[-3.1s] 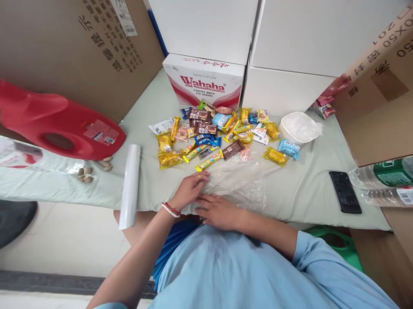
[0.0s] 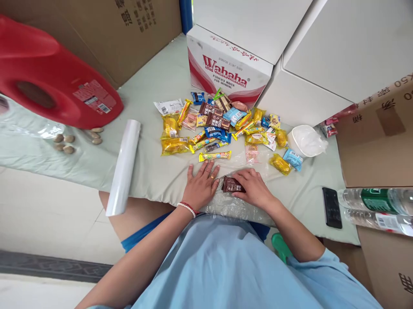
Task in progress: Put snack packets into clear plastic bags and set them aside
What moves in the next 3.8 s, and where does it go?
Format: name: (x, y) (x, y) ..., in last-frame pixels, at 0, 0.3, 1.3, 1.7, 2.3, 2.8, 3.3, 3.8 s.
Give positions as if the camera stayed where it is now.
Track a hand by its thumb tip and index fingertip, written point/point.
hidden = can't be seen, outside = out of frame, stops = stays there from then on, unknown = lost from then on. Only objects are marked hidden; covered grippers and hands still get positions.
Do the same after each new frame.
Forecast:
clear plastic bag: (237, 191) (237, 191) (237, 191) (236, 176) (238, 176) (232, 181) (242, 179) (245, 176)
brown cocoa snack packet: (234, 185) (237, 181) (240, 183) (240, 183) (241, 182) (237, 181) (240, 178) (244, 176)
left hand: (218, 180)/(222, 167) (218, 180)/(221, 167) (205, 205)/(208, 205) (207, 171)/(202, 179) (222, 187)/(233, 180) (205, 184)/(213, 180) (228, 177)/(226, 178) (233, 187)/(240, 176)
right hand: (233, 191)/(232, 175) (237, 189)/(234, 175) (266, 203)/(261, 204) (263, 171)/(260, 172) (237, 158)/(236, 157) (235, 192)/(231, 188) (235, 191)/(229, 184) (260, 178)/(263, 176)

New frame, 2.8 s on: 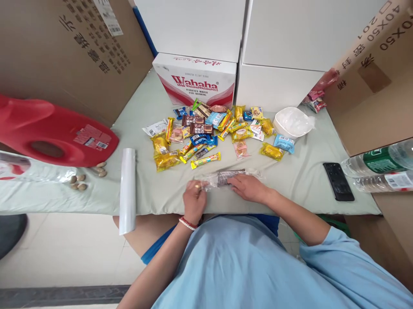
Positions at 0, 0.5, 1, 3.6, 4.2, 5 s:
clear plastic bag: (226, 179) (234, 175) (237, 171) (308, 107) stops
brown cocoa snack packet: (230, 178) (230, 174) (234, 171) (308, 107) stops
clear plastic bag: hidden hidden hidden hidden (309, 112) (227, 181)
left hand: (202, 188)/(209, 183) (221, 176)/(220, 177) (230, 185)/(234, 173) (197, 189)/(198, 184) (195, 186)/(197, 183) (221, 187)/(217, 190)
right hand: (232, 189)/(228, 186) (232, 188)/(225, 182) (253, 170)/(257, 167) (311, 100)/(309, 105) (309, 117)/(311, 120) (241, 182)/(245, 179)

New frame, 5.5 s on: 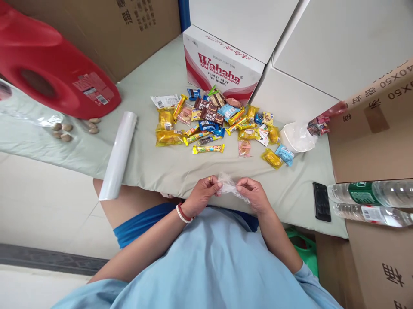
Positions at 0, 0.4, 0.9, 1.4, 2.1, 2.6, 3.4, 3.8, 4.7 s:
clear plastic bag: (229, 186) (229, 181) (231, 184) (236, 179) (235, 177) (235, 178) (222, 180) (215, 173) (220, 181)
left hand: (224, 182)/(217, 189) (230, 180)/(227, 186) (219, 175)/(213, 174) (229, 174)/(223, 175) (214, 163)/(205, 169) (212, 182)/(204, 179) (197, 185)/(193, 187) (178, 161)/(169, 160) (193, 181)/(186, 177)
right hand: (236, 187)/(237, 188) (236, 185)/(237, 184) (249, 172)/(249, 176) (256, 172)/(256, 176) (225, 193)/(226, 184) (219, 184)/(218, 185) (242, 166)/(243, 170) (238, 150)/(244, 153) (251, 155)/(256, 159)

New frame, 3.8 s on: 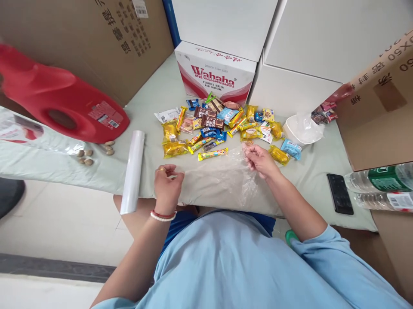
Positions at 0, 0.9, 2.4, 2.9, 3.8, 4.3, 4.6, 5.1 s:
clear plastic bag: (223, 176) (230, 182) (225, 187) stops
bunch of yellow snack sticks: (240, 122) (240, 122) (240, 122) (238, 125) (223, 158) (240, 167) (222, 181) (223, 177)
left hand: (185, 169)/(178, 169) (202, 186)/(196, 182) (216, 183)/(216, 167) (216, 183)/(216, 168) (216, 182)/(216, 167) (216, 182)/(213, 165) (210, 180)/(213, 165) (209, 180)/(213, 165)
right hand: (242, 151)/(248, 153) (256, 154)/(262, 156) (255, 134)/(254, 129) (242, 130)/(238, 129) (226, 166)/(227, 163) (239, 178)/(239, 170) (224, 189)/(222, 168) (225, 183)/(229, 177)

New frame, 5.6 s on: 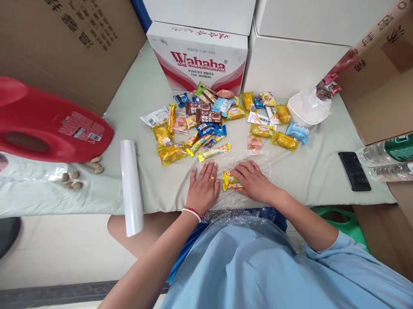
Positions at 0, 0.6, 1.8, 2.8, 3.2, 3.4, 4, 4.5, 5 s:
clear plastic bag: (236, 189) (236, 189) (236, 173) (237, 172) (235, 175) (234, 178) (236, 179) (242, 177) (235, 177)
left hand: (217, 180)/(217, 165) (210, 180)/(211, 166) (204, 169)/(201, 180) (226, 180)/(231, 170) (226, 181)/(230, 172) (224, 184)/(227, 187) (213, 176)/(209, 176) (240, 186)/(242, 178) (240, 192)/(244, 180)
right hand: (236, 188)/(229, 173) (234, 193)/(228, 173) (262, 171)/(265, 177) (238, 159)/(235, 155) (234, 164)/(230, 163) (235, 183)/(223, 178) (232, 192)/(222, 187) (257, 177)/(257, 168) (248, 176)/(246, 177)

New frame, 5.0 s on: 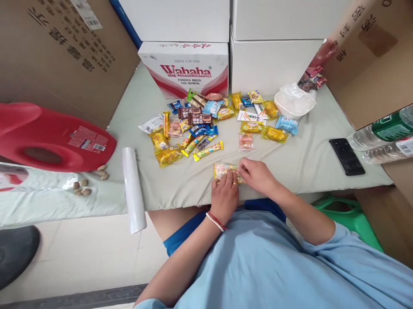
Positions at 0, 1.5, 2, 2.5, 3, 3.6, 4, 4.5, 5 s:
clear plastic bag: (228, 173) hidden hidden (317, 89) stops
bunch of yellow snack sticks: (228, 173) hidden hidden (317, 89) stops
clear plastic bag: hidden hidden hidden hidden (292, 79) (220, 179) (216, 173) (221, 180) (220, 184)

